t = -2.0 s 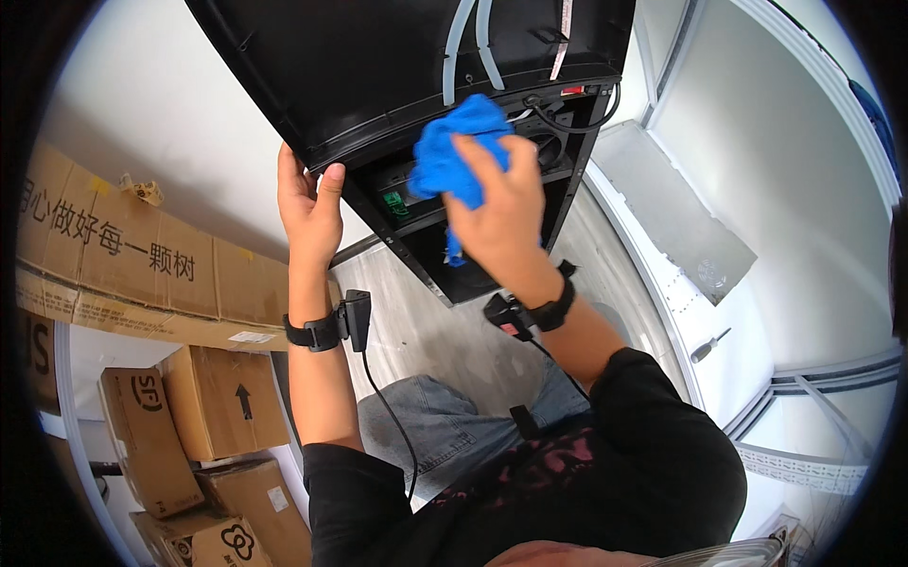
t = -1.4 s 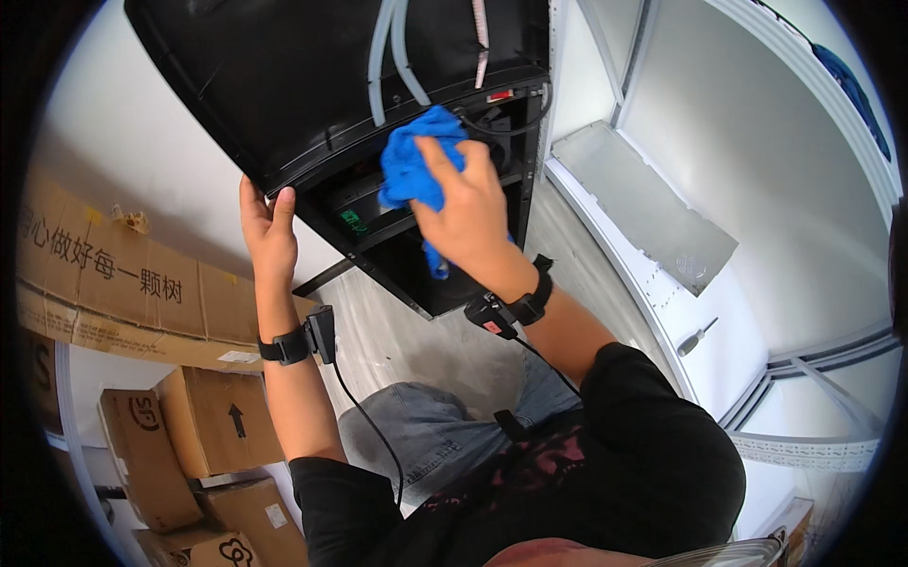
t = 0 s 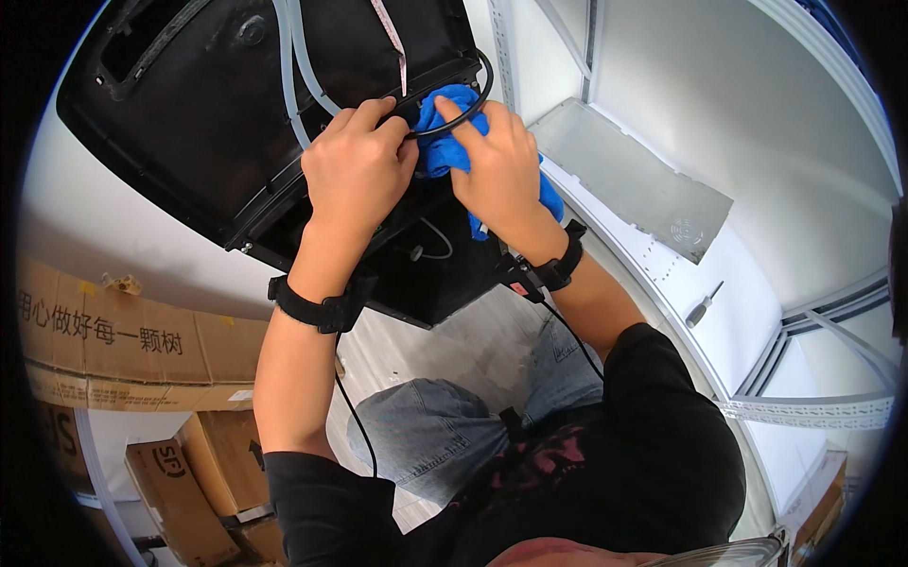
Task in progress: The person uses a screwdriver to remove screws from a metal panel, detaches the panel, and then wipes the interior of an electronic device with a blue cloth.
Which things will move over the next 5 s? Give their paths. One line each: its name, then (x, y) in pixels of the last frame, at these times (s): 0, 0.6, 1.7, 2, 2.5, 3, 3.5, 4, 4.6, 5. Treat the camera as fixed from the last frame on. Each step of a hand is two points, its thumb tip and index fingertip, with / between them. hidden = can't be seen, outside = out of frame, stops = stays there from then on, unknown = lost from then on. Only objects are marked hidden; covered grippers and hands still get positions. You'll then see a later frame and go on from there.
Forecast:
blue cloth: (451, 135) (461, 128) (446, 111) (438, 115) (393, 143) (374, 168) (339, 203) (313, 210) (283, 233) (268, 252)
left hand: (402, 136)/(399, 128) (407, 135)/(403, 129) (308, 186)/(299, 170) (308, 181)/(302, 167) (307, 181)/(305, 168) (304, 188)/(302, 170) (253, 238)/(237, 226) (254, 227)/(222, 210) (261, 227)/(224, 209) (265, 228)/(223, 210)
right hand: (467, 158)/(442, 103) (475, 157)/(465, 96) (480, 129)/(438, 75) (467, 131)/(427, 76) (422, 150)/(374, 102) (408, 173)/(352, 125) (380, 211)/(311, 168) (345, 217)/(285, 171) (317, 236)/(259, 199) (299, 251)/(245, 219)

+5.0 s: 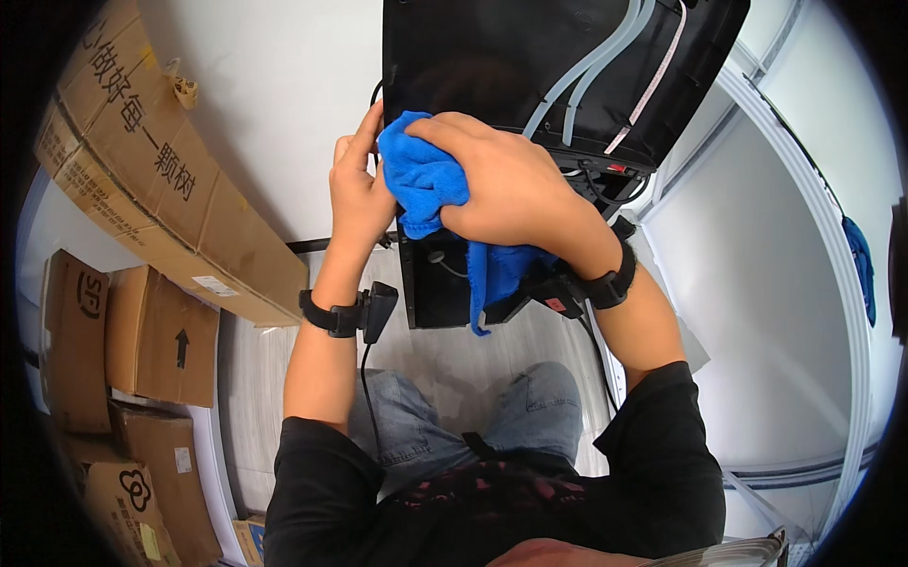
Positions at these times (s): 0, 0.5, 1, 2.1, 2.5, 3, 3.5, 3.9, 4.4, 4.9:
blue cloth: (423, 177) (422, 176) (415, 176) (532, 137) (542, 142) (605, 158) (606, 161) (501, 264) (447, 252) (547, 258)
left hand: (405, 151)/(379, 103) (410, 149)/(382, 104) (398, 154)/(377, 107) (394, 146)/(372, 108) (390, 142)/(369, 107) (389, 142)/(369, 110) (386, 140)/(366, 110) (377, 179)/(359, 149) (436, 240)/(436, 227) (473, 254)/(474, 233)
right hand: (455, 199)/(425, 132) (449, 194)/(413, 130) (443, 202)/(422, 139) (548, 175)/(551, 95) (555, 180)/(563, 104) (613, 177)/(620, 110) (612, 184)/(619, 115) (512, 290)/(513, 237) (440, 269)/(430, 246) (545, 280)/(557, 252)

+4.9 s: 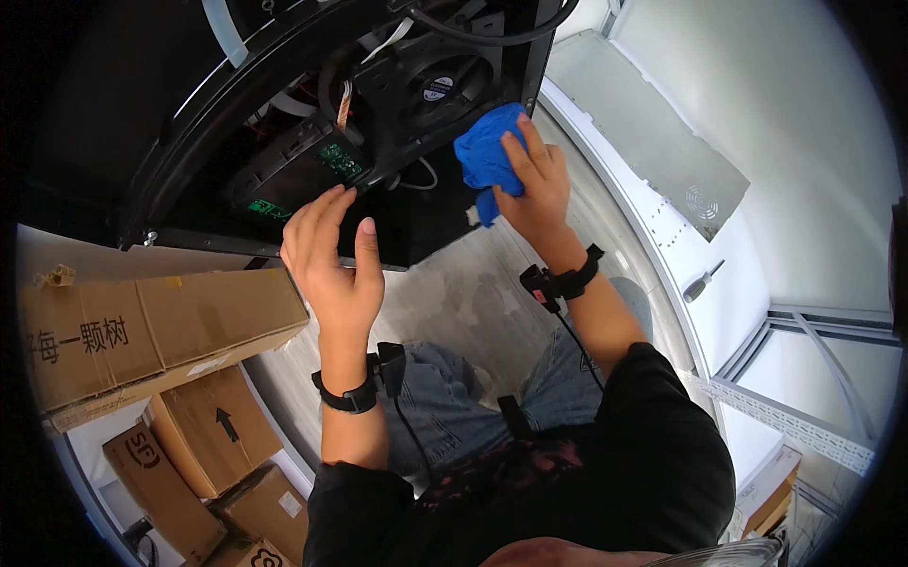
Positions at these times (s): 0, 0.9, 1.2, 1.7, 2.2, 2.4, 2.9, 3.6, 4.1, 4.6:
blue cloth: (491, 150) (456, 116) (515, 126) (464, 105) (462, 112) (466, 112) (440, 127) (434, 139) (475, 108) (488, 122)
left hand: (367, 219)/(352, 193) (430, 193)/(374, 127) (429, 191)/(380, 124) (432, 194)/(384, 129) (432, 193)/(384, 129) (435, 193)/(386, 127) (442, 201)/(385, 127) (444, 210)/(385, 129) stops
right hand: (504, 178)/(497, 138) (483, 149)/(474, 70) (514, 157)/(553, 80) (487, 134)/(490, 49) (493, 136)/(477, 49) (494, 135)/(468, 50) (469, 148)/(421, 85) (456, 163)/(401, 127) (503, 131)/(476, 56) (511, 139)/(506, 59)

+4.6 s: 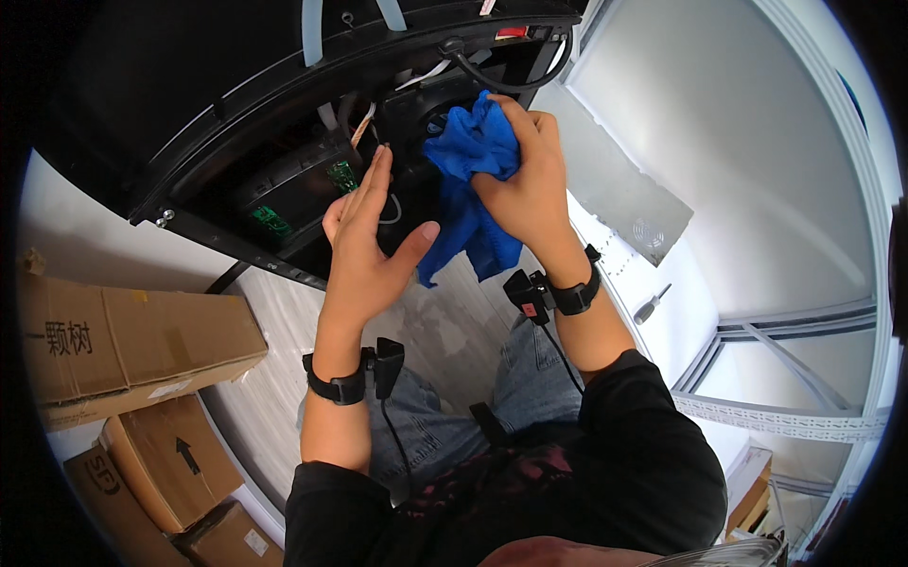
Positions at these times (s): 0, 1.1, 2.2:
blue cloth: (472, 156) (442, 160) (426, 166)
right hand: (490, 172)/(493, 103) (459, 183)/(454, 111) (455, 189)/(422, 130)

